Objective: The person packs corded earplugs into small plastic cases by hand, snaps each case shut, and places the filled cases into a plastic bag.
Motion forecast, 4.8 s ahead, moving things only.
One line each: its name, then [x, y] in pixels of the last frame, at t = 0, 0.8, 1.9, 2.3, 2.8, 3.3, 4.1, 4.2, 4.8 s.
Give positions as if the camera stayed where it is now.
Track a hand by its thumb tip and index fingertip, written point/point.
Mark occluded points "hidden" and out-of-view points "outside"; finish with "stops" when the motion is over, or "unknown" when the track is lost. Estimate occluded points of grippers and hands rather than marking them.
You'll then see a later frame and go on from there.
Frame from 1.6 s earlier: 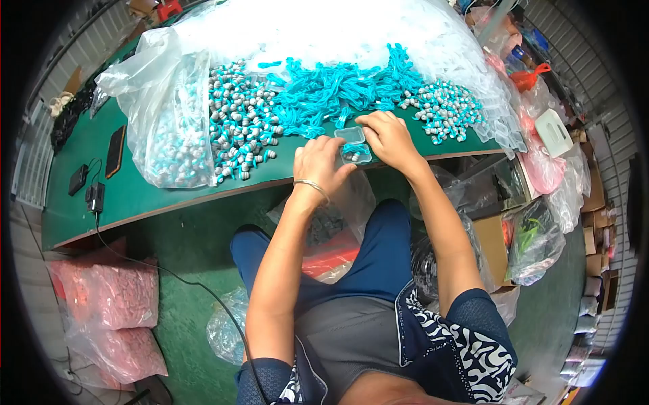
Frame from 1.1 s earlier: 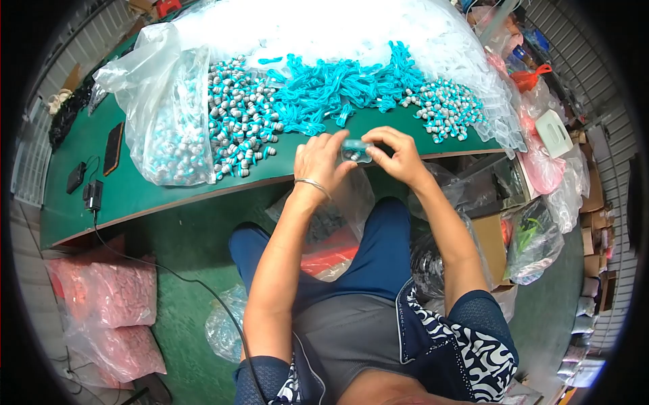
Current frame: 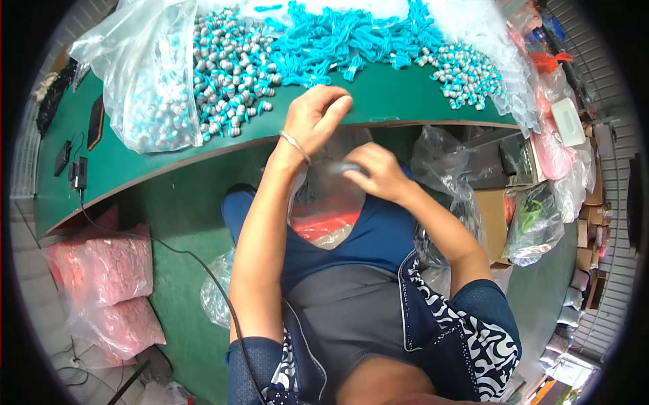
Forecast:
clear plastic case: hidden hidden [366, 9] [366, 86] [370, 97] [368, 101] stops
gray and teal earplug: hidden hidden hidden hidden hidden hidden [345, 96] [357, 102] [366, 110]
left hand: [346, 103]/[346, 97] [319, 96]/[319, 82] [311, 91]/[310, 74] [304, 99]/[304, 79] [267, 103]/[272, 96] [289, 101]/[285, 93] [344, 99]/[340, 91] [354, 105]/[349, 96] [368, 122]/[362, 97]
right hand: [348, 172]/[349, 161] [378, 137]/[371, 131] [372, 21]/[371, 18] [386, 101]/[385, 96] [375, 116]/[378, 113] [422, 63]/[423, 58] [383, 109]/[378, 100] [385, 107]/[381, 98] [387, 111]/[383, 105]

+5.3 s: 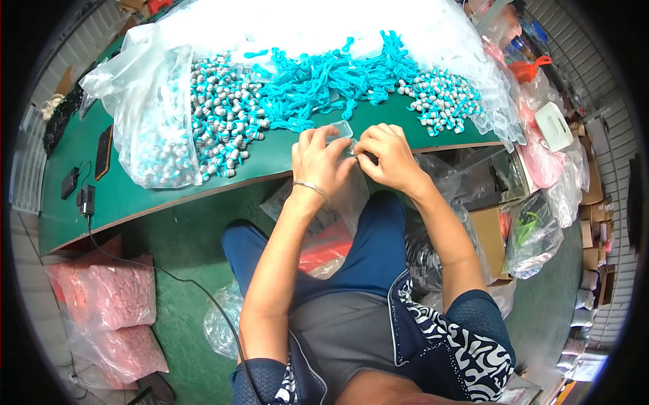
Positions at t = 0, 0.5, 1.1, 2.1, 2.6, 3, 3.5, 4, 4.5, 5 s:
clear plastic case: [344, 139] [345, 142] [343, 140] [344, 141] [345, 147] [347, 149] [343, 151] [342, 152] [344, 154] [340, 150]
bundled teal cord: [349, 109] [350, 114] [342, 150] [345, 153] hidden hidden hidden hidden hidden hidden
left hand: [348, 161]/[348, 141] [349, 161]/[342, 131] [346, 163]/[338, 127] [348, 161]/[340, 137] [347, 157]/[342, 131] [344, 158]/[341, 137] [333, 157]/[336, 143] [330, 164]/[337, 148] [335, 165]/[336, 147] [337, 163]/[335, 144]
right hand: [361, 155]/[361, 151] [359, 115]/[353, 106] [358, 151]/[355, 144] [345, 129]/[344, 120] [355, 145]/[352, 136] [359, 150]/[352, 139] [359, 156]/[352, 141] [354, 163]/[351, 147] [357, 162]/[351, 149] [358, 156]/[350, 144]

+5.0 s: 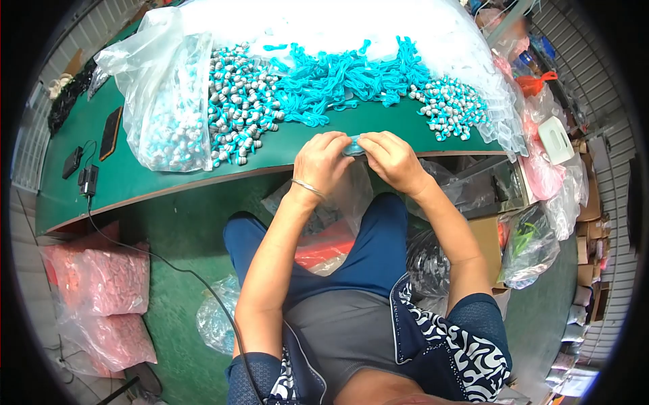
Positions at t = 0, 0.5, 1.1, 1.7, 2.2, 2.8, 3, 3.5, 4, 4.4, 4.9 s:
clear plastic case: [354, 146] [354, 148] [353, 156] [355, 164] [351, 148] [349, 137] stops
left hand: [349, 159]/[348, 140] [346, 155]/[343, 140] [348, 162]/[343, 144] [349, 169]/[346, 155] [347, 160]/[344, 139] [345, 148]/[344, 123] [344, 149]/[343, 126] [341, 154]/[342, 131] [342, 157]/[342, 132] [342, 147]/[341, 127] [338, 136]/[341, 122]
right hand: [370, 154]/[363, 141] [358, 155]/[358, 139] [355, 166]/[358, 147] [355, 171]/[357, 156] [354, 161]/[356, 137] [356, 147]/[354, 128] [355, 147]/[352, 129] [376, 75]/[369, 57] [353, 94]/[344, 80] [363, 138]/[364, 134] [358, 143]/[357, 138]

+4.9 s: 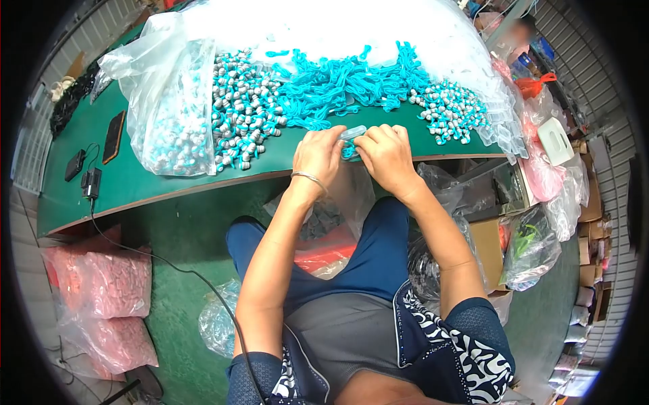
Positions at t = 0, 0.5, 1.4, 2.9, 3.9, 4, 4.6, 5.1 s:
clear plastic case: [352, 143] [353, 142] [351, 141] [354, 140] [355, 149] [356, 149] [350, 157] [330, 218]
left hand: [340, 141]/[343, 127] [340, 141]/[342, 127] [338, 141]/[342, 127] [340, 143]/[345, 131] [350, 160]/[348, 139] [351, 161]/[349, 141] [348, 161]/[342, 152] [322, 141]/[319, 133]
right hand: [360, 148]/[358, 143] [367, 144]/[367, 139] [360, 148]/[353, 135] [354, 160]/[348, 149] [369, 155]/[358, 135] [366, 157]/[358, 137] [353, 166]/[353, 153] [336, 224]/[334, 215]

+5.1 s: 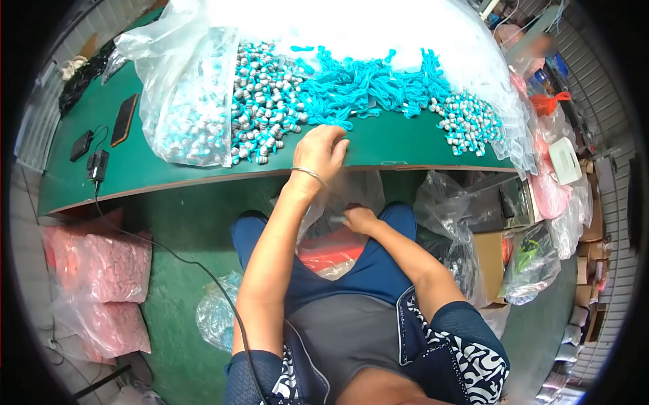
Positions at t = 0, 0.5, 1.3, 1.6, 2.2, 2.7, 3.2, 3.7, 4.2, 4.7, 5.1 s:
bundled teal cord: hidden hidden hidden hidden hidden hidden [390, 143] [386, 146] [374, 152] stops
left hand: [343, 142]/[341, 133] [337, 133]/[335, 120] [336, 132]/[335, 123] [335, 132]/[335, 124] [334, 134]/[334, 123] [311, 124]/[311, 113] [318, 123]/[315, 117] [319, 136]/[319, 125] [342, 150]/[342, 141] stops
right hand: [345, 225]/[343, 216] [375, 98]/[371, 94] [361, 63]/[363, 54] [377, 58]/[370, 54] [376, 63]/[372, 43] [372, 142]/[368, 126] [383, 159]/[387, 141] [383, 158]/[389, 131] [365, 165]/[385, 143] [444, 125]/[445, 120] [437, 126]/[439, 124]

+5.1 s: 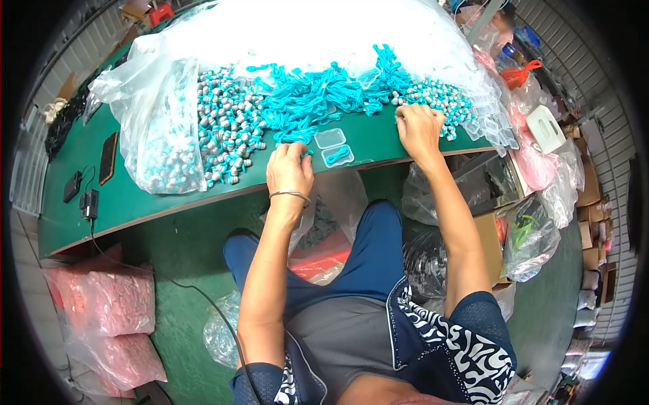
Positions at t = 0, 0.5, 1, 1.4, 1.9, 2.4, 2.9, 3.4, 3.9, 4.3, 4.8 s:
clear plastic case: [334, 148] [334, 148] [334, 148] [334, 148] [334, 148] [334, 148] [334, 148] [333, 146] [337, 147] [343, 153] [338, 184]
gray and teal earplug: hidden [325, 156] [309, 153] [310, 153] [311, 153] [327, 158] hidden hidden hidden hidden hidden
small gray and teal earplug: hidden [348, 153] [354, 142] [358, 148] [361, 146] [349, 153] hidden hidden hidden hidden hidden
left hand: [305, 157]/[302, 149] [324, 160]/[322, 151] [314, 155]/[311, 147] [309, 161]/[309, 151] [310, 161]/[305, 156] [326, 160]/[322, 157] [336, 158]/[333, 158] [330, 162]/[326, 150] [336, 164]/[325, 139] [334, 162]/[329, 145] [328, 164]/[328, 161]
right hand: [400, 119]/[400, 116] [351, 157]/[353, 151] [356, 148]/[355, 139] [363, 152]/[362, 147] [364, 152]/[367, 149] [356, 155]/[357, 151] [352, 157]/[351, 152] [347, 154]/[348, 146] [342, 138]/[341, 127] [348, 162]/[344, 145] [343, 190]/[341, 177]

